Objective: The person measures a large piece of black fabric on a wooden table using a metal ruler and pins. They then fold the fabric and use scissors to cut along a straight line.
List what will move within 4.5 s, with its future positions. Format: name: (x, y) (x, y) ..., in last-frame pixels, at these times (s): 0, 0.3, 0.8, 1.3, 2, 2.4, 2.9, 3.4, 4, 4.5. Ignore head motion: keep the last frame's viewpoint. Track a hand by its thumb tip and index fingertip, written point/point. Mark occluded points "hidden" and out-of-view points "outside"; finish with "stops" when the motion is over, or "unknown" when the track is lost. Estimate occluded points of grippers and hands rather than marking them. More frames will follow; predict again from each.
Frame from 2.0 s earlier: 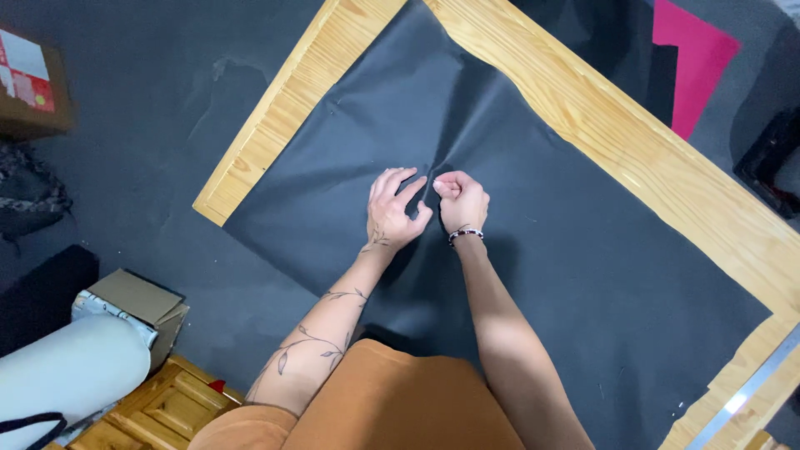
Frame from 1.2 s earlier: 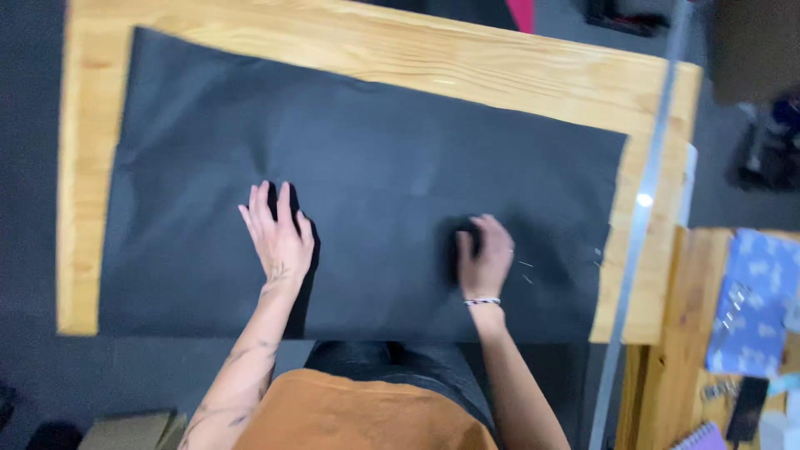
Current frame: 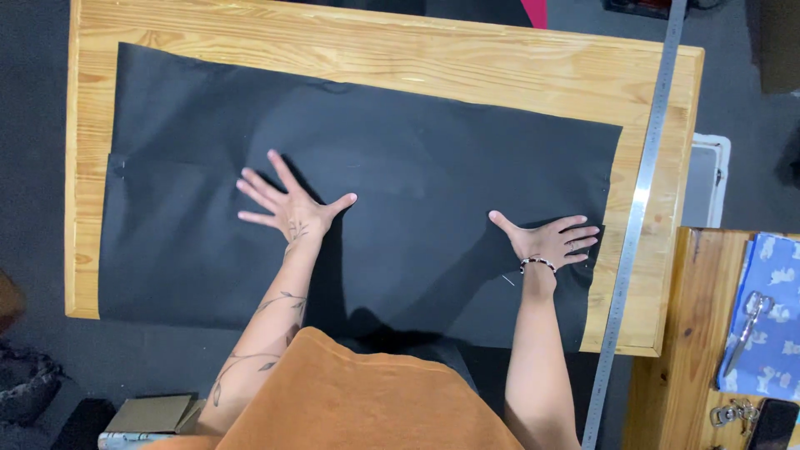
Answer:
small metal pin: hidden hidden (497, 258) (394, 193) (388, 197) (380, 199) (369, 200) (377, 197) stops
small metal pin: (509, 280) (509, 280) (509, 280) (509, 280) (509, 280) (509, 280) (509, 280) (525, 263) (546, 241) (570, 229)
left hand: (353, 199)/(267, 155) (372, 198)/(371, 197) (366, 230)/(385, 202) (369, 233)/(381, 202) (363, 233)/(364, 197) (363, 232)/(361, 198) (365, 242)/(368, 207) (388, 240)/(380, 201) (513, 270)/(523, 233) (519, 283)/(537, 243)
right hand: (488, 214)/(583, 219) (486, 213)/(579, 218) (492, 263)/(497, 255) (396, 191)/(396, 187) (390, 197)/(388, 192) (386, 196)/(399, 187) (372, 203)/(394, 193) (492, 279)/(520, 265) (563, 249)/(559, 248) (579, 238)/(581, 240)

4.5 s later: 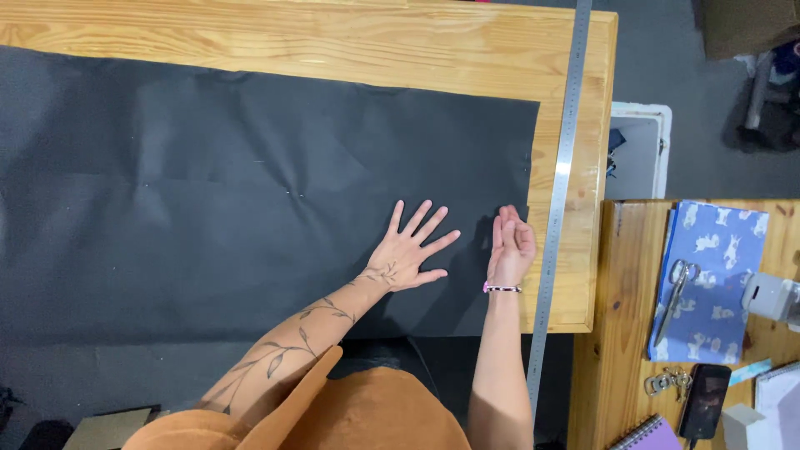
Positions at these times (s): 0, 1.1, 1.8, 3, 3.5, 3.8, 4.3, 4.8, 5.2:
large black fabric: (262, 210) (262, 210) (262, 210) (260, 209) (259, 214) (248, 220) (130, 212) (224, 196) (286, 196)
small metal pin: (502, 214) (454, 202) (456, 205) (439, 212) (211, 245) stops
left hand: (448, 274)/(461, 231) (439, 268)/(445, 217) (433, 249)/(434, 214) (424, 263)/(420, 246) (391, 265)/(392, 247) (250, 313)/(166, 296) (124, 259)/(20, 266) (261, 343)/(239, 268) (334, 314)/(286, 255)
right hand: (511, 222)/(512, 224) (456, 202)/(460, 205) (462, 205)/(461, 205) (444, 211)/(449, 188) (468, 232)/(478, 201) (468, 259)/(483, 239) (393, 308)/(406, 286) (573, 333)/(584, 330) (656, 313)/(674, 317)

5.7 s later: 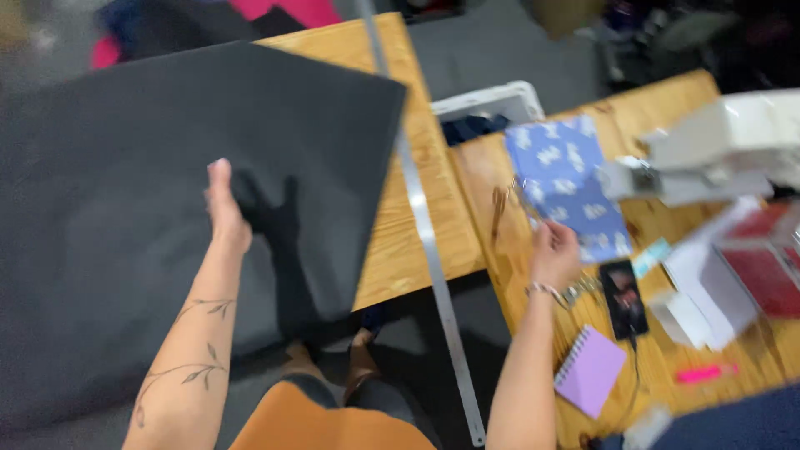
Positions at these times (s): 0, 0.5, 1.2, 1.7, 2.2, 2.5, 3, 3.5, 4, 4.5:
large black fabric: (175, 206) (134, 248) (206, 232) (211, 222) (194, 251) (163, 283) (140, 310) (137, 318) (126, 324) (134, 322)
metal scissors: (525, 206) (402, 245) (342, 228) (346, 216) (186, 387) outside outside outside outside outside
left hand: (225, 165)/(210, 169) (252, 320)/(190, 291) (253, 160)/(236, 169) (81, 417)/(98, 431) (140, 414)/(152, 401) (124, 423)/(136, 419) (113, 430)/(119, 432) (107, 437)/(115, 439) (100, 445)/(111, 446) outside
right hand: (543, 229)/(549, 227) (411, 217)/(414, 214) (320, 215)/(323, 202) (363, 239)/(366, 223) (185, 419)/(214, 426) outside outside outside outside outside

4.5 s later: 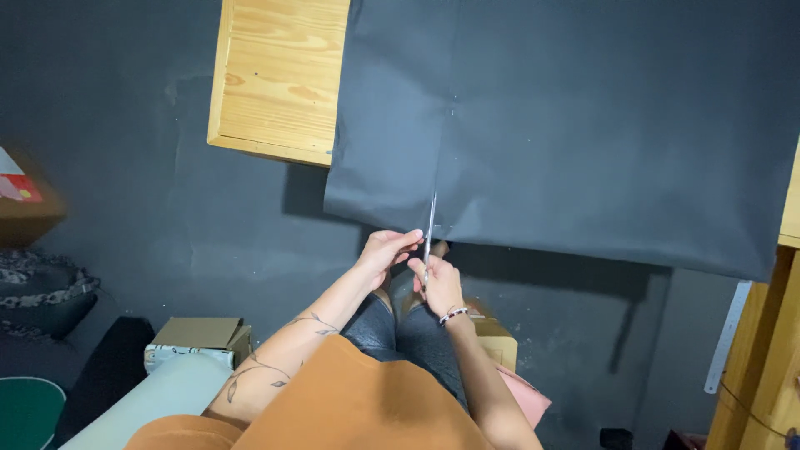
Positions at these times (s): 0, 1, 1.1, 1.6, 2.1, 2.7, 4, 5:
large black fabric: (556, 125) (546, 131) (548, 131) (546, 127) (550, 115) (544, 116) (558, 53) (559, 45)
metal scissors: (429, 240) (429, 222) (428, 222) (430, 212) (436, 192) (442, 168) (444, 142) (446, 105)
left hand: (424, 234)/(416, 239) (415, 254)/(411, 261) (415, 256)/(411, 263) (415, 261)/(411, 267) (425, 259)/(419, 264) (424, 264)/(420, 264) (387, 87)/(361, 47) (387, 84)/(362, 46)
right hand: (408, 255)/(415, 287) (411, 238)/(418, 268) (408, 238)/(418, 270) (409, 225)/(420, 258) (416, 210)/(427, 240) (426, 182)/(431, 214) (421, 161)/(437, 194) (427, 123)/(439, 157)

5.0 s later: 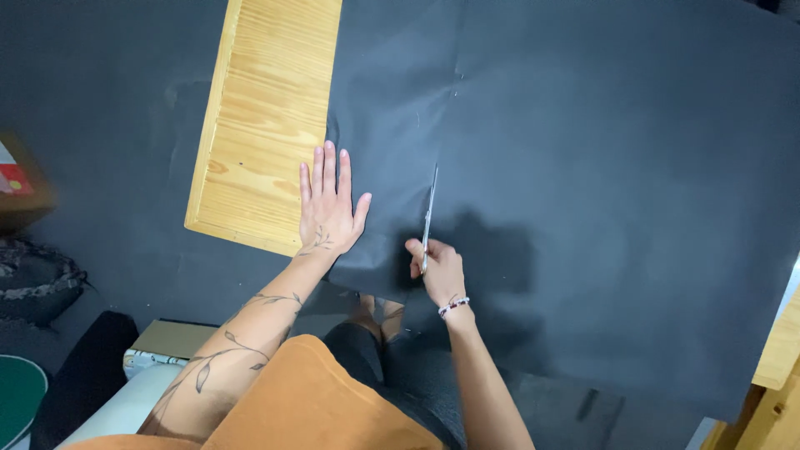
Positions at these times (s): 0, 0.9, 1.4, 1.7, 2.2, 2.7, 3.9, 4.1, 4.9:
large black fabric: (550, 188) (552, 161) (551, 147) (555, 143) (555, 132) (561, 121) (560, 119) (558, 133) (549, 210)
metal scissors: (429, 217) (436, 186) (439, 168) (442, 160) (449, 137) (453, 122) (464, 125) (561, 142) (524, 224)
left hand: (369, 193)/(347, 152) (371, 189)/(348, 149) (371, 188)/(348, 148) (373, 190)/(351, 149) (373, 191)/(352, 148) (374, 190)/(352, 148) (372, 192)/(351, 150) (371, 193)/(348, 151) (343, 277)/(334, 252)
right hand: (406, 235)/(415, 269) (409, 205)/(419, 241) (414, 188)/(422, 224) (413, 178)/(426, 216) (420, 157)/(431, 197) (426, 137)/(438, 176) (444, 139)/(458, 179) (514, 154)/(530, 165) (496, 243)/(537, 246)

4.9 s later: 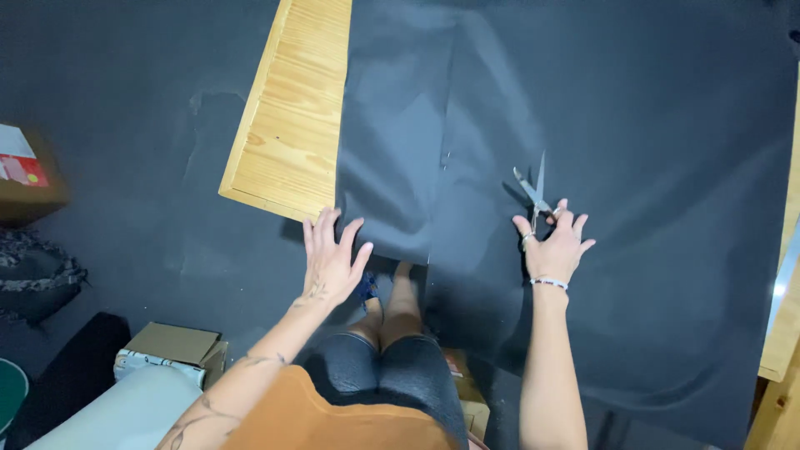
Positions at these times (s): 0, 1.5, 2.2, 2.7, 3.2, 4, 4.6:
large black fabric: (562, 181) (549, 132) (552, 127) (550, 123) (560, 123) (565, 119) (568, 122)
metal scissors: (538, 200) (439, 189) (439, 167) (439, 147) (440, 126) (442, 108) (445, 88)
left hand: (368, 244)/(361, 219) (367, 110)/(355, 78) stops
right hand: (511, 217)/(550, 222) (422, 206)/(429, 234) (418, 185)/(431, 218) (420, 168)/(430, 200) (419, 147)/(430, 177) (421, 125)/(435, 158) (422, 103)/(432, 135)

